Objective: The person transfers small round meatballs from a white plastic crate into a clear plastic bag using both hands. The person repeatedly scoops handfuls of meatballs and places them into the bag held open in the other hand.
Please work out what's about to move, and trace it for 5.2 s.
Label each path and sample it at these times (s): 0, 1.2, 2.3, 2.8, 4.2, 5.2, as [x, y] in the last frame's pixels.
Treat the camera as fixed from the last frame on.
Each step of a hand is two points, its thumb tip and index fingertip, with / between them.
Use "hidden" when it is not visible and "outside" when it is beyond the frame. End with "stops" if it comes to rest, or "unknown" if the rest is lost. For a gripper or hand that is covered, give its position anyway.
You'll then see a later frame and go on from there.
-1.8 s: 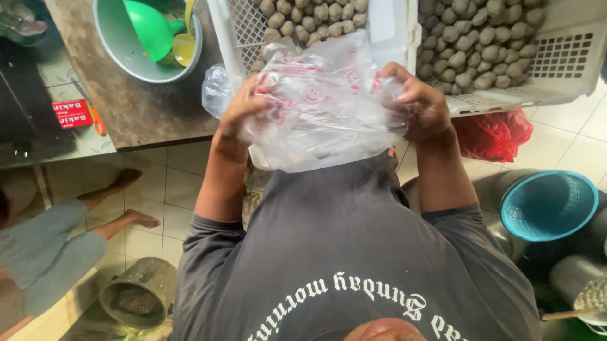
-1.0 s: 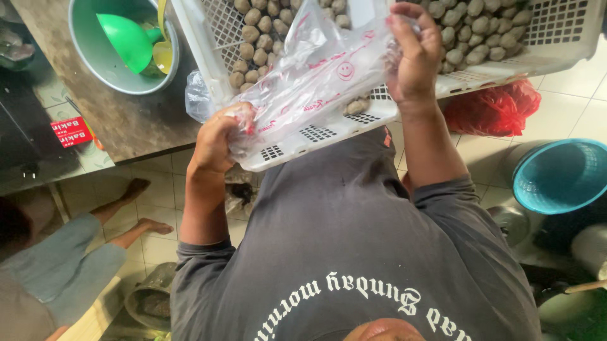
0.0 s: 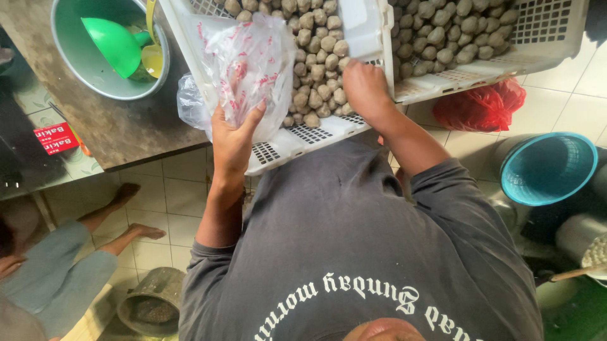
clear plastic bag with red print: [249, 71] [282, 79] [269, 77] [270, 77] [285, 69] [284, 85]
small round meatball: hidden hidden [343, 79] [277, 82] hidden hidden
left hand: [264, 108]/[245, 75] [254, 97]/[262, 71] [226, 104]/[236, 83] [243, 104]/[255, 84] [243, 106]/[255, 86] [275, 114]/[274, 96]
right hand: [356, 78]/[356, 76] [348, 53]/[346, 46] [340, 79]/[344, 64] [282, 65]/[286, 57] [344, 52]/[352, 31] [412, 74]/[408, 75]

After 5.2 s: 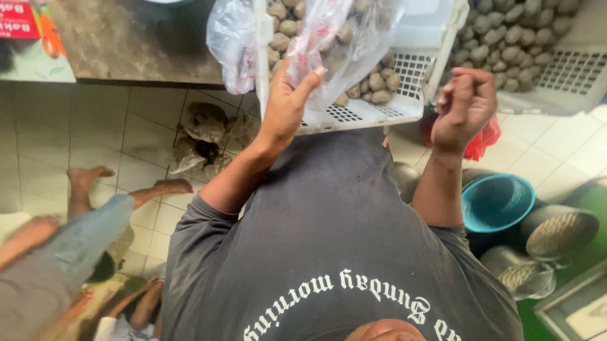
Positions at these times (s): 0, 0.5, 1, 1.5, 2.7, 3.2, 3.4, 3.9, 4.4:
clear plastic bag with red print: [340, 43] [303, 47] [292, 45] [286, 14] stops
clear plastic bag with red print: hidden hidden hidden [371, 127] [363, 143] [365, 151] [370, 155] [381, 159] [357, 151]
left hand: [320, 71]/[322, 52] [281, 57]/[276, 32] [278, 73]/[262, 33] [284, 116]/[236, 51] [365, 140]/[366, 135] [348, 136]/[344, 148] [347, 142]/[342, 153] [344, 153]/[352, 151] [352, 202]/[359, 177]
right hand: [467, 78]/[461, 77] [403, 124]/[401, 129] [380, 93]/[388, 85] [392, 135]/[388, 126] [353, 160]/[344, 149] [388, 159]/[375, 139] [399, 184]/[383, 158] [408, 171]/[406, 169] [378, 162]/[382, 151]

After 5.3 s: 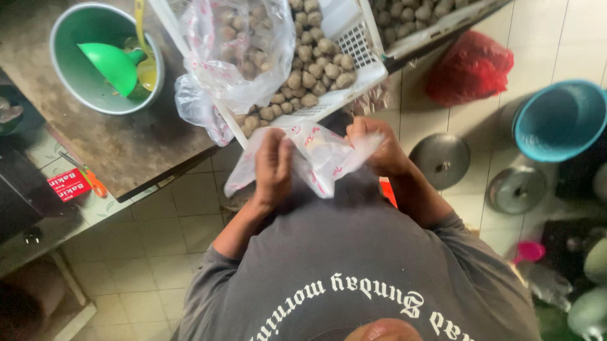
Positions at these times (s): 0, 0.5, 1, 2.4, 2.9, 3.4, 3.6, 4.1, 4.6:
clear plastic bag with red print: [237, 52] [237, 52] [237, 52] [237, 52] [237, 52] [237, 52] [237, 52] [251, 35] [254, 33]
clear plastic bag with red print: [308, 153] [325, 151] [343, 149] [365, 123] hidden hidden hidden hidden hidden
left hand: [289, 139]/[290, 138] [286, 189]/[255, 139] [337, 208]/[333, 157] [352, 158]/[359, 133] [299, 193]/[296, 178] [264, 176]/[266, 164] [203, 99]/[183, 91] [234, 83]/[212, 81] [267, 87]/[250, 60]
right hand: [348, 149]/[360, 147] [394, 113]/[406, 115] [391, 111]/[403, 113] [371, 117]/[374, 118] [338, 57]/[336, 56] [367, 81]/[369, 81] [444, 58]/[454, 56] [335, 51]/[327, 33] [268, 53]/[255, 45]

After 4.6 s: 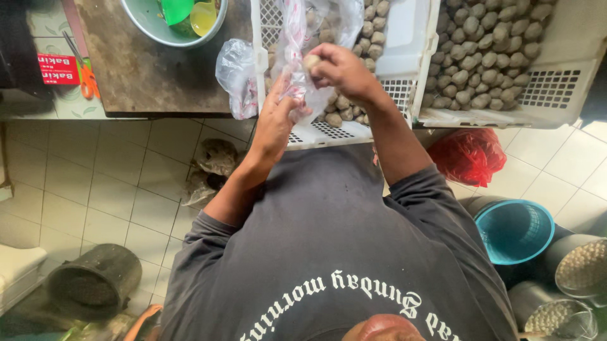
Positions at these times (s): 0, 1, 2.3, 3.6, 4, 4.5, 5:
left hand: [298, 100]/[295, 66] [301, 108]/[305, 84] [278, 107]/[285, 120] [276, 106]/[284, 119] [278, 107]/[290, 115] [272, 108]/[282, 89] [268, 109]/[280, 115]
right hand: [313, 70]/[306, 56] [328, 67]/[330, 59] [369, 25]/[360, 37] [368, 31]/[375, 13] [362, 28]/[377, 19] [323, 56]/[323, 45] [372, 29]/[377, 6]

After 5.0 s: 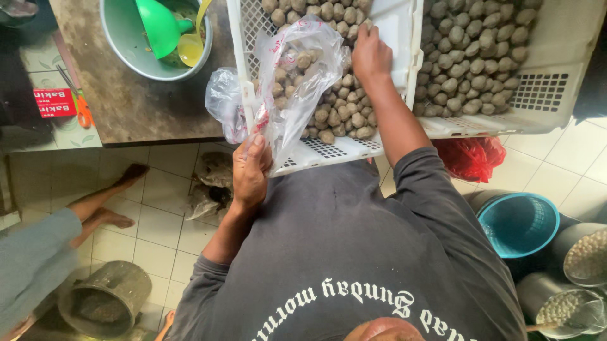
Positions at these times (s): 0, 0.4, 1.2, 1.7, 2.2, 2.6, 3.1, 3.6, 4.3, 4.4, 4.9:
clear plastic bag with red print: [296, 81] [298, 81] [294, 85] [296, 92] [278, 107] [278, 111] hidden hidden [273, 96] stops
flat folded clear plastic bag: hidden hidden hidden hidden hidden [359, 148] [359, 148] [364, 143] [334, 162] [344, 165] hidden
left hand: [259, 137]/[271, 141] [257, 140]/[266, 133] [256, 141]/[263, 130] [263, 146]/[267, 124] [263, 155]/[267, 131] [243, 208]/[224, 168] [249, 197]/[242, 182] unknown
right hand: [358, 43]/[362, 21] [356, 51]/[360, 21] [348, 56]/[347, 48] [326, 107]/[338, 93] [293, 112]/[296, 102] [402, 193]/[396, 185] [380, 163]/[372, 168] [380, 147]/[379, 150] [343, 193]/[364, 183] [345, 182]/[350, 169] [357, 110]/[357, 104]

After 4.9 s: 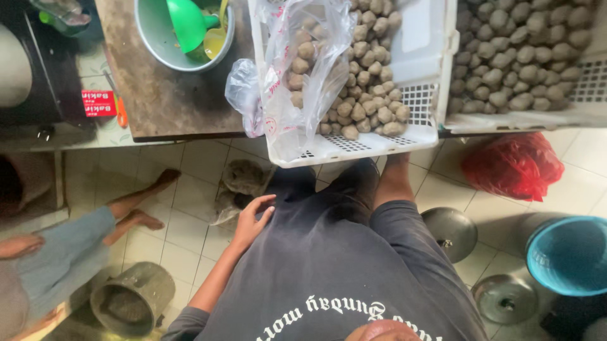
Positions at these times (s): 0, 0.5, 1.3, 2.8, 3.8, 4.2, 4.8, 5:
clear plastic bag with red print: [305, 68] [305, 68] [305, 75] [318, 64] [320, 68] [321, 63] [318, 73] [321, 70]
handful of round meatballs: hidden hidden hidden hidden [382, 19] [395, 31] [381, 63] [377, 71]
left hand: [274, 208]/[274, 195] [297, 180]/[247, 148] [299, 139]/[267, 120] [310, 159]/[313, 127] [302, 170]/[296, 134] [309, 164]/[302, 127] [316, 176]/[312, 143] [317, 173]/[311, 139]
right hand: [393, 111]/[393, 106] [406, 107]/[410, 99] [404, 185]/[413, 187] [331, 92]/[325, 83] [368, 23]/[377, 1] [403, 29]/[385, 21] [344, 65]/[338, 56] [372, 46]/[352, 56]

